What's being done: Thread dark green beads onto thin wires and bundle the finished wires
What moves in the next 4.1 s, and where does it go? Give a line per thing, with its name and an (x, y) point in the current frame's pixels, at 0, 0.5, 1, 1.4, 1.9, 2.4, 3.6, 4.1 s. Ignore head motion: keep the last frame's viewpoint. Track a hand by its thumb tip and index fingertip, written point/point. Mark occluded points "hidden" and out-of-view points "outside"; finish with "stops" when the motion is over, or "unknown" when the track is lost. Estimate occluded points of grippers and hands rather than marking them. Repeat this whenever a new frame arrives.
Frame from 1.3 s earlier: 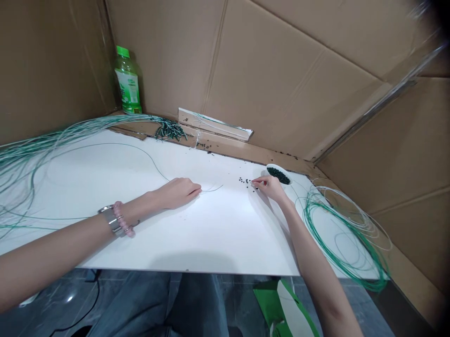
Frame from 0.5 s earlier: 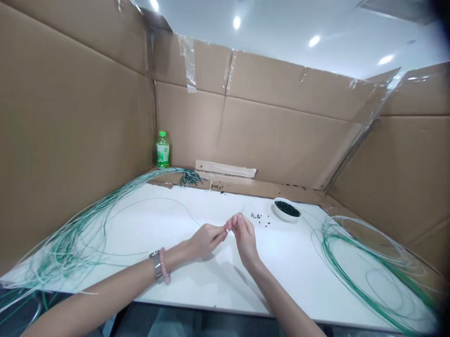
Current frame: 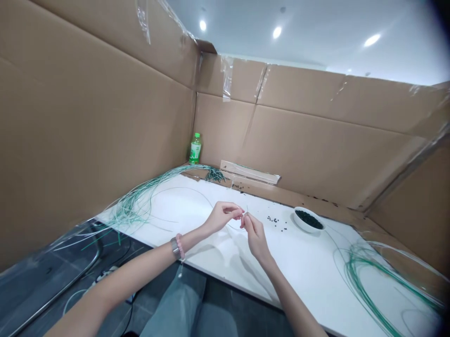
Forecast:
thin green and white wire pair: (193, 190) (195, 192) (205, 194) (212, 190) (210, 188) (237, 181) (224, 177) (225, 177)
left hand: (243, 210)/(243, 212) (246, 216)/(244, 218) (260, 218)/(256, 223) (263, 211)/(262, 209) (272, 219)/(270, 216) (252, 144)/(250, 148) (244, 146)/(244, 143) (244, 146)/(244, 145)
right hand: (240, 216)/(237, 217) (240, 223)/(239, 225) (258, 218)/(255, 222) (254, 226)/(253, 233) (255, 231)/(251, 235) (278, 155)/(275, 161) (249, 153)/(250, 149) (250, 153)/(250, 148)

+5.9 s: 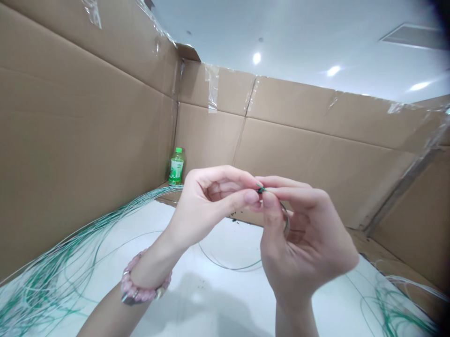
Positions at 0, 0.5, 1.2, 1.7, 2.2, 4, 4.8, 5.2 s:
thin green and white wire pair: (219, 264) (218, 272) (220, 269) (220, 272) (217, 280) (243, 282) (331, 303) (292, 299)
dark green bead: (260, 190) (254, 186) (257, 187) (257, 189) (255, 189) (288, 244) (361, 254) (342, 239)
left hand: (259, 196)/(263, 189) (256, 186)/(257, 185) (258, 190)/(262, 187) (258, 197)/(261, 188) (252, 185)/(252, 189) (269, 186)/(264, 194) unknown
right hand: (262, 199)/(261, 196) (271, 198)/(271, 204) (273, 201)/(269, 209) (268, 201)/(262, 201) (262, 197)/(258, 198) (266, 198)/(270, 212) (326, 212)/(343, 225) (312, 195)/(319, 203)

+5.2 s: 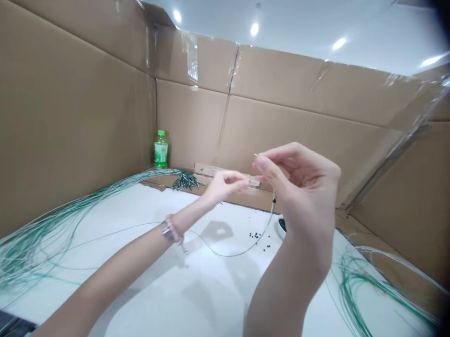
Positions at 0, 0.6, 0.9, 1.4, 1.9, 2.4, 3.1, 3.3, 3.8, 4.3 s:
thin green and white wire pair: (214, 253) (154, 249) (145, 256) (150, 253) (155, 249) (158, 239) (153, 241) (154, 244) stops
dark green bead: (274, 200) (204, 230) (198, 232) (201, 230) (204, 228) (207, 226) hidden hidden hidden hidden
dark green bead: (250, 182) (195, 155) (195, 157) (202, 159) (202, 159) (202, 163) (197, 157) (196, 155) (195, 148) (198, 149)
left hand: (253, 176)/(247, 183) (197, 152)/(199, 159) (197, 157)/(198, 159) (201, 159)/(202, 162) (203, 159)/(204, 159) (202, 165)/(204, 163) (197, 153)/(198, 160) (195, 152)/(200, 156) (196, 148)/(199, 150) (196, 148)/(200, 152)
right hand: (255, 160)/(256, 167) (205, 166)/(197, 174) (200, 170)/(192, 175) (203, 174)/(193, 177) (203, 175)/(193, 179) (207, 173)/(192, 168) (200, 164)/(189, 163) (198, 161)/(192, 166) (205, 157)/(192, 153) (206, 157)/(190, 158)

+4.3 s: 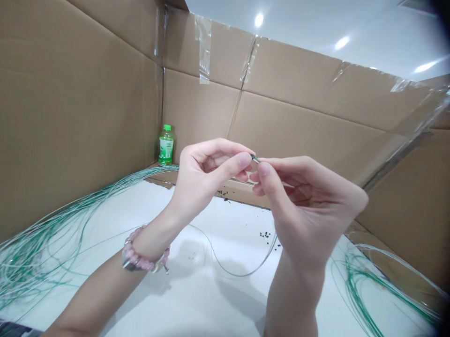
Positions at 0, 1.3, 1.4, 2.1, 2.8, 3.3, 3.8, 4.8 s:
thin green and white wire pair: (222, 267) (224, 254) (228, 258) (284, 274) (312, 282) (243, 283) (220, 287) (227, 282)
dark green bead: hidden hidden (268, 214) (321, 233) (349, 237) (309, 264) hidden hidden
dark green bead: (253, 156) (258, 189) (268, 208) (321, 228) (349, 232) (312, 260) hidden hidden
left hand: (253, 156)/(253, 158) (251, 158)/(249, 167) (258, 167)/(257, 174) unknown
right hand: (262, 165)/(254, 168) (255, 195)/(257, 195) (266, 182)/(266, 177) (311, 176)/(317, 191) (322, 182)/(334, 197) (284, 178)/(290, 186) (252, 187)/(256, 186) (255, 179)/(253, 179)

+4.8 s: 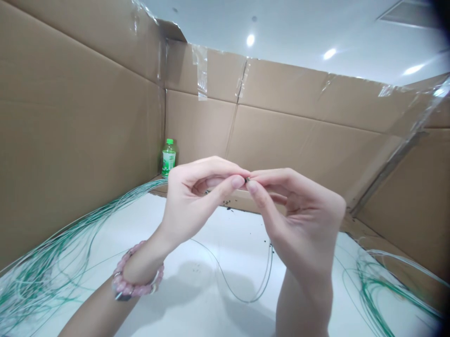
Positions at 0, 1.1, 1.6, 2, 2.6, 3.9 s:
thin green and white wire pair: (226, 283) (221, 275) (221, 279) (222, 279) (224, 280) (225, 272)
dark green bead: (246, 181) (241, 174) (240, 176) (240, 175) (242, 178) (270, 247)
left hand: (246, 179)/(254, 178) (241, 172)/(241, 175) (241, 174)/(243, 176) (240, 175)/(242, 177) (238, 179)/(241, 182) (244, 176)/(248, 182)

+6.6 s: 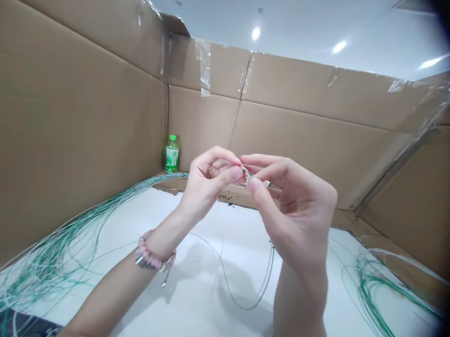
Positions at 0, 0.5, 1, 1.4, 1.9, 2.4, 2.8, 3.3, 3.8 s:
thin green and white wire pair: (226, 279) (224, 276) (229, 275) (230, 272) (233, 272) (236, 273) (237, 267) stops
dark green bead: (243, 169) (246, 174) (250, 172) (250, 172) (252, 177) (254, 183) (253, 174) stops
left hand: (246, 168)/(243, 166) (249, 171)/(243, 168) (253, 169)/(245, 168) (253, 172)/(249, 168) (253, 177)/(254, 174) (256, 183)/(258, 180) (254, 177)/(256, 172) (251, 174)/(254, 171) (252, 173)/(255, 169)
right hand: (250, 182)/(250, 189) (251, 188)/(249, 192) (250, 185)/(250, 186) (251, 188)/(251, 190) (257, 188)/(250, 191) (259, 192)/(251, 197) (258, 185)/(252, 186) (259, 183)/(252, 182) (258, 181)/(253, 177)

